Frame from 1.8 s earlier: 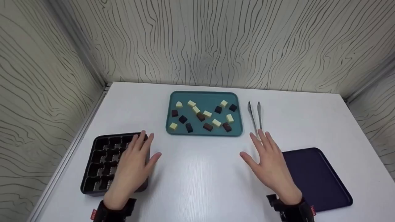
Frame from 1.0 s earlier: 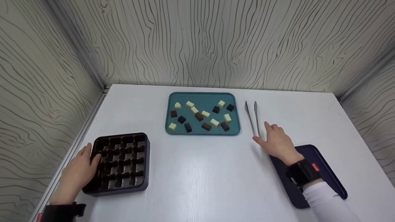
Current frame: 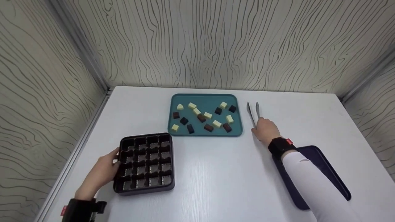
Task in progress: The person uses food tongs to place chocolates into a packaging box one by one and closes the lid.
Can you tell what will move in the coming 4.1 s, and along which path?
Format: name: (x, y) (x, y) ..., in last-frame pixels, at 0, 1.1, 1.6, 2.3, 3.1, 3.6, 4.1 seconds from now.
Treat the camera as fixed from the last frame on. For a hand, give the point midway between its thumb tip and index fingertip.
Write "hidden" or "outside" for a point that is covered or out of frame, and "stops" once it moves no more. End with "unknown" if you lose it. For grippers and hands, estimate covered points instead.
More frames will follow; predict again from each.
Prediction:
dark chocolate box with compartments: (145, 163) (192, 165) (208, 164) (215, 165) stops
metal food tongs: (255, 117) (250, 121) (242, 127) (235, 127) (233, 126) (233, 125) (221, 129)
brown chocolate piece: (227, 128) (227, 128) (227, 128) (227, 128) (226, 128) (226, 128) (212, 132)
left hand: (124, 159) (172, 157) (188, 157) (193, 157) stops
right hand: (261, 134) (262, 135) (252, 139) (248, 138) (247, 135) (249, 134) (240, 137)

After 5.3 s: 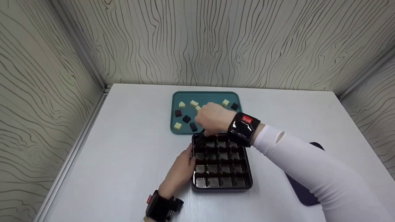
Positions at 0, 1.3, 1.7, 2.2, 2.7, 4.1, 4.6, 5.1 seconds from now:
metal food tongs: (201, 136) (215, 134) (229, 126) (227, 123) (222, 123) (225, 132) (221, 137) (219, 136)
brown chocolate piece: (212, 126) (212, 126) (212, 126) (212, 126) (212, 126) (213, 135) (211, 140) (211, 141)
right hand: (212, 135) (232, 139) (245, 136) (239, 132) (236, 132) (245, 139) (240, 142) (233, 139)

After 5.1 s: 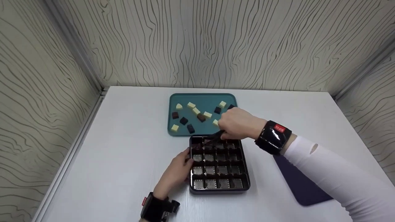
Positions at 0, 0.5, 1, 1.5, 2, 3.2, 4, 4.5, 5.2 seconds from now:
metal food tongs: (216, 138) (211, 140) (209, 140) (214, 135) (232, 120) (227, 108) (226, 108) (227, 108) (235, 123)
dark chocolate piece: (217, 110) (217, 110) (217, 110) (217, 110) (217, 110) (217, 110) (217, 111) (217, 110) (221, 127)
right hand: (230, 140) (224, 142) (221, 143) (229, 139) (247, 128) (240, 117) (240, 117) (241, 116) (251, 133)

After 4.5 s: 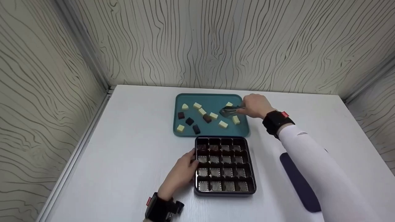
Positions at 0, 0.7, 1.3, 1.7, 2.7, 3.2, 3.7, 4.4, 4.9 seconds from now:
metal food tongs: (233, 110) (242, 126) (237, 138) (234, 138) (228, 142) (231, 140) (244, 129) (252, 106) (248, 107)
dark chocolate piece: (224, 112) (228, 129) (227, 144) (226, 144) (226, 148) stops
right hand: (248, 118) (258, 135) (255, 145) (251, 143) (241, 144) (246, 144) (261, 137) (265, 117) (261, 117)

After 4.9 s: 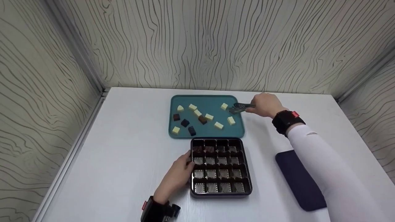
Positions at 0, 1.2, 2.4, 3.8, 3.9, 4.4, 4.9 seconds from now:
metal food tongs: (243, 107) (245, 112) (243, 140) (239, 141) (241, 140) (250, 121) (244, 116)
dark chocolate piece: (233, 110) (233, 114) (234, 146) (233, 149) stops
right hand: (256, 117) (258, 122) (261, 146) (255, 147) (257, 146) (265, 133) (259, 127)

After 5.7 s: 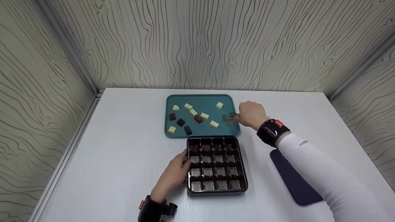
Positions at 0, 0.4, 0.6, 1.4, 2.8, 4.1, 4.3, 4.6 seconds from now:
metal food tongs: (232, 117) (232, 118) (232, 118) (230, 125) (201, 153) (201, 148) (208, 145) (230, 131)
white chocolate piece: (226, 119) (226, 119) (225, 119) (219, 126) (194, 157) stops
left hand: (193, 159) (194, 159) (193, 159) (196, 168) stops
right hand: (244, 124) (242, 125) (242, 125) (244, 136) (219, 156) (219, 152) (230, 150) (245, 140)

